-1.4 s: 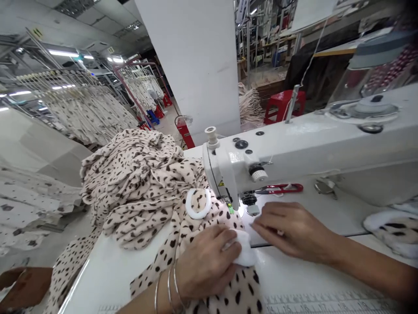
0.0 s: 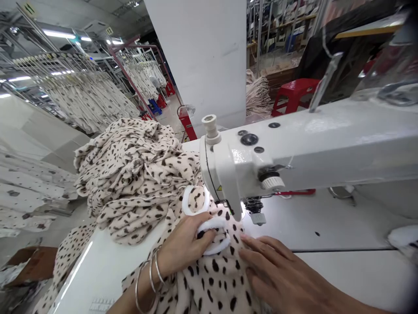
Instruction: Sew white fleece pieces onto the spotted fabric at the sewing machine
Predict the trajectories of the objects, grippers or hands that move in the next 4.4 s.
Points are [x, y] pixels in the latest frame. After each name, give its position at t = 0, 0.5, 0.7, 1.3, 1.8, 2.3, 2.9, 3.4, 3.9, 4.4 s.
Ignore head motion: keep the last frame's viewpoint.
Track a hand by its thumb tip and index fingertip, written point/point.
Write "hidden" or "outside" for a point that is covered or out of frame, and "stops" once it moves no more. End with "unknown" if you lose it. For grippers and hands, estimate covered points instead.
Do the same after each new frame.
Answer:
white fleece ear piece with spotted centre: [215, 236] [228, 247] [229, 248] [230, 243] [229, 242] [235, 234] [237, 243] [233, 254] [234, 246] [235, 244]
spotted fleece fabric panel: [206, 275] [206, 276] [206, 276] [206, 278] [204, 280] [198, 278] [195, 282] [190, 284] [185, 275] [186, 272]
red thread snips: [295, 192] [295, 192] [295, 192] [295, 192] [295, 192] [295, 192] [280, 197] [286, 212] [275, 215] [264, 218]
left hand: [216, 229]/[218, 235] [224, 242]/[226, 227] [230, 244]/[227, 228] [232, 238]/[227, 227] [229, 237]/[229, 227] [238, 246]/[243, 243] [236, 256]/[244, 243] [234, 266]/[243, 254] [232, 256]/[245, 245] [232, 257]/[242, 241]
right hand: [253, 311]/[246, 278] [255, 284]/[247, 292] [252, 289]/[248, 292] [249, 300]/[248, 292] [254, 266]/[243, 255] [248, 271]/[238, 257] [298, 199]/[280, 190] [287, 208]/[283, 206] unknown

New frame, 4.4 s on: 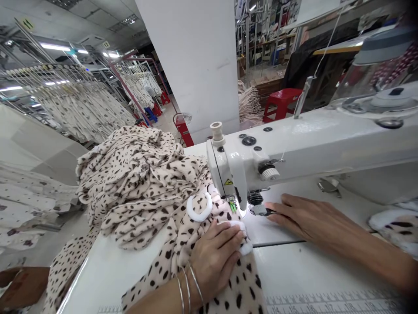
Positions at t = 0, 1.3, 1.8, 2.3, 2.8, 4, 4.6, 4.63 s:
white fleece ear piece with spotted centre: [240, 237] [238, 230] [232, 221] [233, 221] [231, 220] [234, 215] hidden hidden
white-rimmed fleece ear piece: [199, 206] [199, 206] [199, 198] [199, 199] [198, 199] [201, 194] stops
spotted fleece fabric panel: [196, 266] [194, 264] [198, 262] [199, 268] [198, 265] [202, 266] [205, 274] [205, 274]
red thread snips: [265, 211] [250, 226] [242, 216] [243, 216] [245, 216] [247, 214] [272, 197] [271, 196]
left hand: [238, 250]/[246, 234] [232, 244]/[241, 234] [228, 230]/[236, 222] [228, 229]/[237, 222] [224, 230]/[236, 221] [228, 218]/[234, 219] [219, 212]/[230, 216] [219, 212]/[230, 216]
right hand: [274, 215]/[268, 208] [259, 226]/[251, 223] [251, 219]/[257, 220] [250, 219]/[243, 209] [257, 217]/[264, 221] [252, 216]/[257, 215] [270, 202]/[264, 198] [270, 202]/[264, 198]

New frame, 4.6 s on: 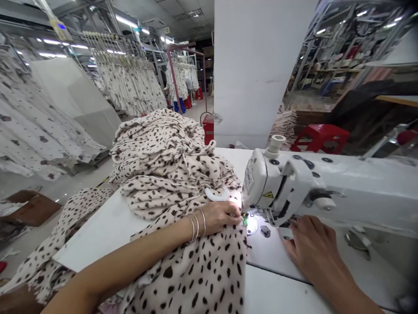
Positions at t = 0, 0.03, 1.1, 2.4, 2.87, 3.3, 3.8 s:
white fleece ear piece with spotted centre: hidden hidden hidden hidden outside [264, 313] hidden
white-rimmed fleece ear piece: [217, 193] [217, 193] [216, 192] outside hidden hidden hidden
spotted fleece fabric panel: [199, 266] [199, 266] [195, 271] outside outside outside outside
red thread snips: [291, 224] [289, 223] hidden [307, 241] stops
left hand: [229, 216]/[238, 225] [229, 217]/[238, 224] [225, 215]/[237, 222] outside/[209, 290] [178, 257]/[201, 243] [219, 250]/[245, 243] unknown
right hand: [287, 228]/[280, 222] [286, 228]/[280, 222] [289, 227]/[279, 215] [232, 304]/[223, 303] outside outside outside

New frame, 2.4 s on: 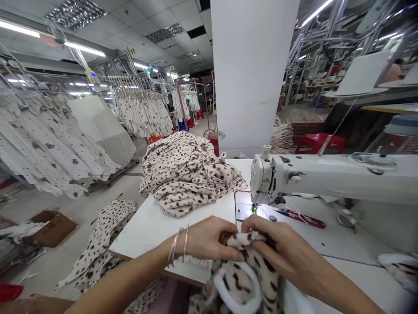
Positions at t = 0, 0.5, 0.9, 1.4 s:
white fleece ear piece with spotted centre: hidden [233, 282] [270, 237] hidden
spotted fleece fabric panel: [245, 275] [228, 274] [257, 273] [267, 279]
left hand: [240, 254]/[237, 239] [215, 221]/[227, 214] [241, 209]/[256, 206] [268, 268]/[254, 243]
right hand: [252, 238]/[247, 240] [241, 274]/[243, 267] [275, 254]/[263, 246] [261, 265]/[256, 256]

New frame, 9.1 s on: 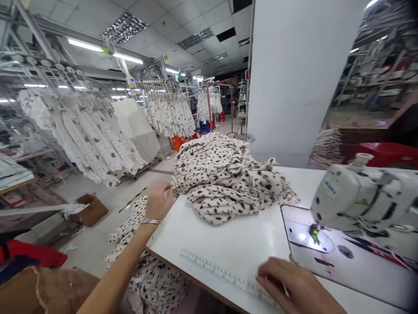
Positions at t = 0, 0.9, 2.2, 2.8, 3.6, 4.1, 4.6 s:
spotted fleece fabric panel: [225, 196] [242, 185] [308, 299] [314, 262] [339, 290] outside [279, 270]
left hand: [175, 187]/[174, 184] [234, 181]/[233, 183] [233, 227]/[240, 227] [227, 205]/[221, 201] [309, 268]/[317, 270] [293, 255]/[298, 256] [300, 201]/[304, 203]
right hand: [259, 280]/[260, 290] [253, 160]/[252, 160] unknown

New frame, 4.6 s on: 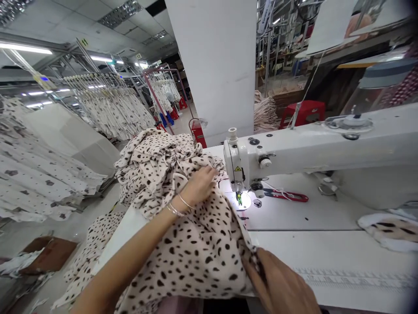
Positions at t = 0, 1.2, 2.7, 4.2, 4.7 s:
spotted fleece fabric panel: [199, 249] [211, 229] [208, 227] [198, 230] [198, 230]
left hand: [216, 180]/[219, 181] [224, 203]/[234, 196] [201, 191]/[199, 204] [286, 214]/[283, 213] [275, 213]/[287, 210]
right hand: [249, 260]/[248, 252] [242, 271]/[234, 252] [271, 174]/[270, 167] [289, 215]/[280, 213] [289, 193]/[287, 186]

